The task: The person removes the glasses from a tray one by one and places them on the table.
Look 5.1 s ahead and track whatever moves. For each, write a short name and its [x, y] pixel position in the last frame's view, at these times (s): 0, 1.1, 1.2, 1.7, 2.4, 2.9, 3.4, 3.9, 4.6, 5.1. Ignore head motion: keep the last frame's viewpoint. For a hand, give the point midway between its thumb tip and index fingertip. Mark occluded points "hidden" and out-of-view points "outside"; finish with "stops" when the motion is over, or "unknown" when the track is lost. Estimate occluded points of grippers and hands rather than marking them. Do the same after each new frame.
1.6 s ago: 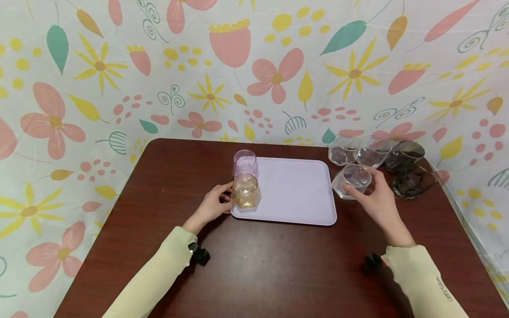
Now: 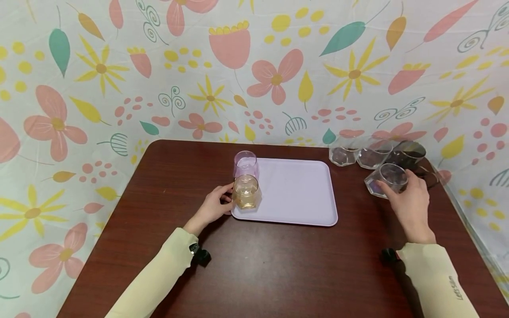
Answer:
amber glass: [247, 193] [247, 193] [247, 193] [247, 193] [247, 193] [247, 193] [246, 193] [252, 193] [280, 190] [326, 184]
right hand: [403, 176] [408, 177] [405, 177] [369, 179] [300, 187] [267, 192] [256, 188] [260, 189] [292, 187] [338, 180]

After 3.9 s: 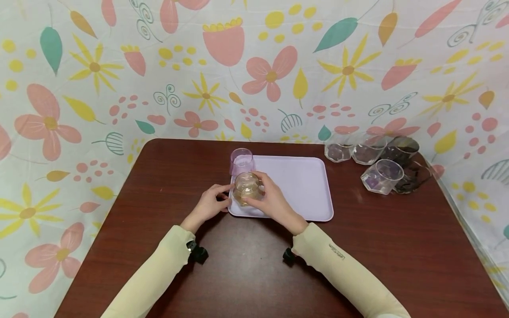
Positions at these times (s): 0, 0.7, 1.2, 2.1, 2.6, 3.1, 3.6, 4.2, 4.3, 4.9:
amber glass: [248, 190] [277, 187] [322, 180] [344, 171] stops
right hand: [256, 186] [288, 184] [333, 176] [356, 166] [357, 165] [360, 165] [366, 167] [331, 165] [324, 165] [288, 161]

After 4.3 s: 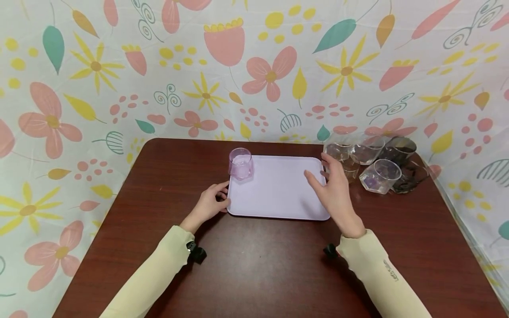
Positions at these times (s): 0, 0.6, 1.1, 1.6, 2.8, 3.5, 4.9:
purple glass: [241, 164] [241, 164] [241, 164] [241, 164] [245, 168] [264, 179] [347, 203]
right hand: [323, 164] [287, 160] [269, 159] [252, 159] [252, 164] [273, 175] [358, 200]

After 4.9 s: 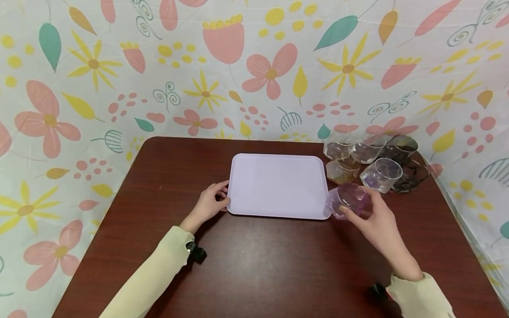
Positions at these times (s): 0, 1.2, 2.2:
purple glass: [348, 202] [422, 208] [423, 205]
right hand: [358, 200] [440, 206] [443, 202]

